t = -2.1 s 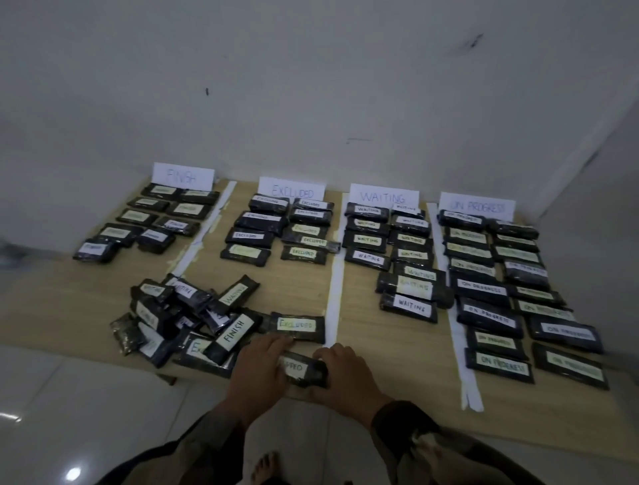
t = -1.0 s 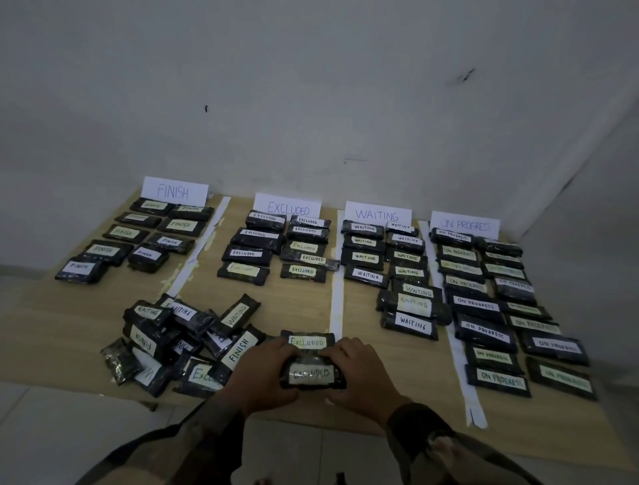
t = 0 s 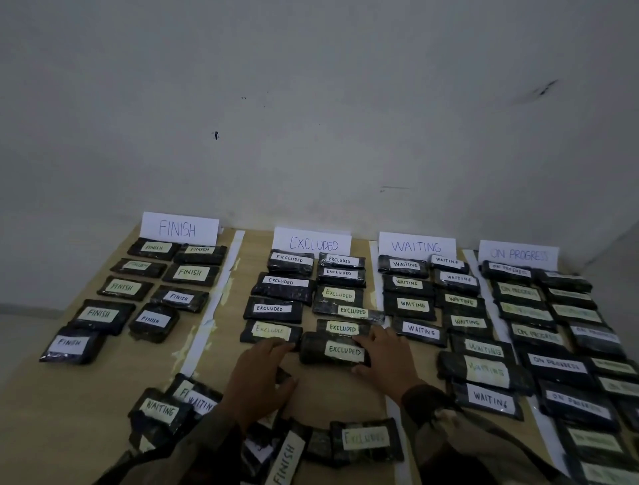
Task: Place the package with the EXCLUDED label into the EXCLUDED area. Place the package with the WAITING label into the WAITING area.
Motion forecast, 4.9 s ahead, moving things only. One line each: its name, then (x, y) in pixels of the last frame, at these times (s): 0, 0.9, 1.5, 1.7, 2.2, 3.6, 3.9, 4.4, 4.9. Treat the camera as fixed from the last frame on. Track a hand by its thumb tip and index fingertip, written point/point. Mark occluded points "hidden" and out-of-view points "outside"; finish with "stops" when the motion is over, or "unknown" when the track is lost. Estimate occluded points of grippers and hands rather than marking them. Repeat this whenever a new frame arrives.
flat black package with pale WAITING label: (271, 401) (273, 405) (275, 406) (282, 408) (341, 398) (495, 433) (495, 435) (504, 436) (504, 436)
left hand: (296, 379)/(291, 348) (256, 373)/(262, 349) (271, 405)/(274, 363) (265, 402)/(281, 368) (300, 400)/(311, 368) (445, 465)/(453, 431) (449, 454)/(455, 418) (356, 439)/(360, 400) (341, 451)/(345, 404)
right hand: (350, 362)/(354, 330) (281, 393)/(272, 370) (285, 404)/(285, 388) (285, 417)/(285, 387) (347, 423)/(355, 385) (517, 453)/(518, 428) (514, 460)/(515, 434) (400, 459)/(392, 419) (379, 457)/(369, 414)

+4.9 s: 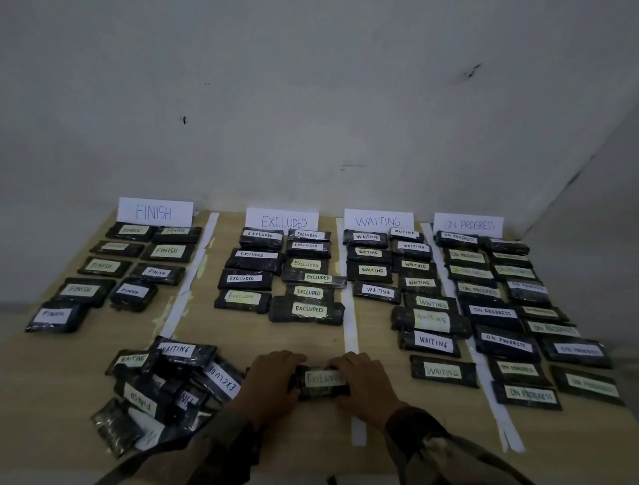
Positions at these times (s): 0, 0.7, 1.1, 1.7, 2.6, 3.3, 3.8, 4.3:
black package with yellow-green EXCLUDED label: (323, 379) (306, 354) (249, 326) (228, 323) stops
black package with white WAITING label: (181, 351) (181, 351) (181, 351) (181, 351) (192, 352) (301, 365) (374, 366) (376, 357)
left hand: (302, 386)/(307, 351) (274, 354)/(277, 323) (211, 343)/(215, 314) (170, 343)/(178, 317) (170, 370)/(180, 340) (264, 384)/(273, 348) (325, 386)/(332, 349) (338, 396)/(342, 361)
right hand: (336, 391)/(329, 359) (317, 367)/(314, 336) (257, 340)/(262, 313) (234, 335)/(240, 309) (200, 362)/(205, 330) (309, 402)/(313, 369) (384, 380)/(385, 353) (389, 390)/(390, 359)

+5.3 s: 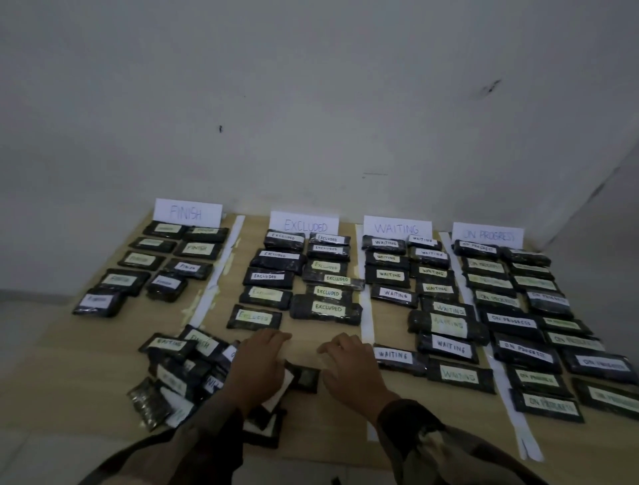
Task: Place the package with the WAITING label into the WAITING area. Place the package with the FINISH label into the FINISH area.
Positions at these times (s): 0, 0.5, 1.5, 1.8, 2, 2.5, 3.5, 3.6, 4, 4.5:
slim black package with FINISH label: (279, 390) (274, 393) (247, 345) (220, 325) (193, 317) (155, 312) stops
small black package with yellow WAITING label: (167, 344) (167, 344) (167, 344) (167, 344) (167, 344) (167, 344) (167, 343) (171, 339) (187, 325) (295, 343)
left hand: (282, 357)/(289, 335) (225, 368)/(240, 351) (227, 337)/(225, 322) (181, 342)/(176, 324) (157, 346)/(153, 329) (110, 343)/(114, 317) (140, 336)/(156, 321) (151, 334)/(160, 317) (174, 316)/(173, 312) (254, 338)/(265, 319)
right hand: (327, 375)/(322, 360) (276, 386)/(269, 357) (254, 365)/(263, 341) (228, 335)/(237, 317) (204, 329)/(209, 311) (164, 322)/(170, 310) (169, 346)/(187, 338) (169, 347)/(183, 334) (187, 341)/(200, 312) (296, 359)/(307, 330)

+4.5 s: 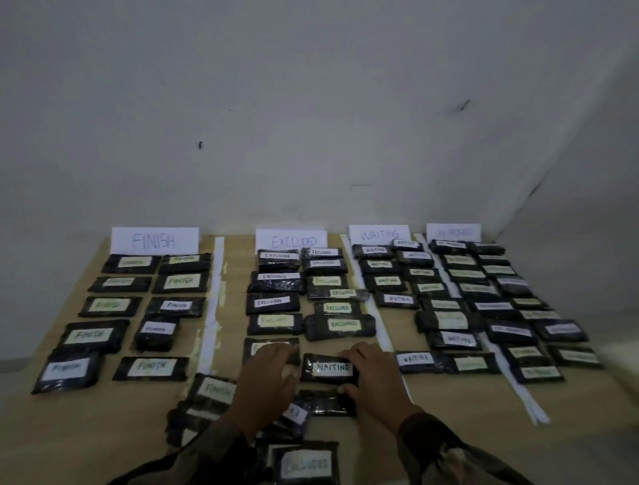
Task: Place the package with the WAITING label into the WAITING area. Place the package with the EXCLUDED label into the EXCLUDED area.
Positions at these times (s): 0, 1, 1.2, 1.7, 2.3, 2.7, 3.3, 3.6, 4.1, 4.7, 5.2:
small black package with yellow WAITING label: (330, 369) (405, 338) (406, 335) (403, 338) (412, 342) stops
black package with white EXCLUDED label: (294, 413) (294, 413) (294, 413) (294, 413) (294, 413) (294, 413) (291, 412) (290, 411) (292, 400) (316, 371) (339, 358)
left hand: (293, 374)/(295, 350) (375, 369)/(375, 342) (377, 372)/(377, 347) (374, 372)/(375, 348) (376, 379)/(377, 356) (375, 392)/(375, 370) (301, 397)/(298, 378) (274, 411)/(282, 383) (291, 400)/(292, 375) (307, 367)/(310, 367) (313, 379)/(296, 351)
right hand: (337, 386)/(338, 352) (413, 344)/(408, 321) (410, 340)/(403, 320) (403, 370)/(404, 354) (411, 376)/(409, 347) (397, 386)/(394, 366) (337, 416)/(331, 392) (296, 434)/(306, 397) (297, 416)/(294, 374) (296, 386)/(321, 337) (341, 378)/(344, 345)

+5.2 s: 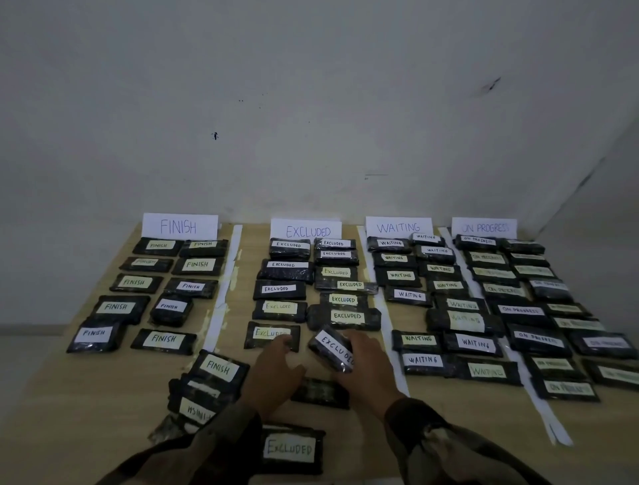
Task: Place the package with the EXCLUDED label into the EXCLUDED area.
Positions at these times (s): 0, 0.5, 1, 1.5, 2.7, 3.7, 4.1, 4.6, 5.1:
black package with white EXCLUDED label: (333, 349) (345, 347) stops
small black package with yellow EXCLUDED label: (321, 393) (321, 393) (321, 393) (319, 387) (358, 377) stops
wide black package with green-lettered EXCLUDED label: (292, 448) (292, 448) (292, 448) (292, 448) (292, 448) (289, 447) (293, 436) (292, 381) (279, 365)
left hand: (304, 366)/(292, 338) (317, 367)/(316, 336) (311, 368)/(313, 340) (303, 387)/(308, 364) (323, 394)/(327, 364) (274, 397)/(277, 368) (278, 418)/(284, 386) (253, 382)/(260, 358) (229, 359)/(233, 342)
right hand: (334, 369)/(341, 337) (354, 360)/(347, 331) (339, 389)/(335, 363) (335, 380)/(325, 369) (362, 390)/(363, 359) (284, 473)/(288, 414) (296, 462)/(295, 414) (289, 403)/(299, 361) (282, 380)/(288, 346)

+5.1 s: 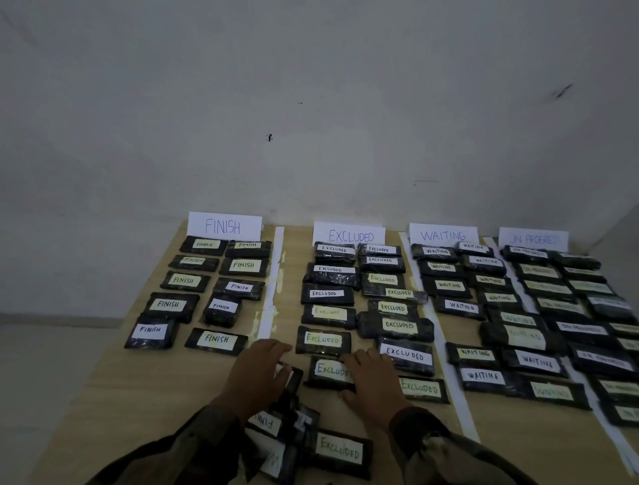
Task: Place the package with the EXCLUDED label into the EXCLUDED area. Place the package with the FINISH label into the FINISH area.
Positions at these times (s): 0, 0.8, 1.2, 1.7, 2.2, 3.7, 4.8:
thick black package with yellow FINISH label: (265, 422) (261, 419) (265, 390) (245, 367) (218, 376) (123, 372) (133, 375)
black package with pale FINISH label: (286, 375) (286, 375) (286, 375) hidden hidden hidden (269, 371)
left hand: (291, 364)/(291, 347) (258, 376)/(262, 359) (259, 396)/(262, 380) (252, 371)/(253, 363) (199, 393)/(179, 368) (183, 398)/(183, 371) (245, 358)/(246, 353)
right hand: (339, 389)/(342, 354) (274, 422)/(284, 399) (279, 388)/(275, 375) (235, 396)/(256, 349) (229, 396)/(238, 351) (239, 351)/(235, 350) (269, 389)/(267, 350)

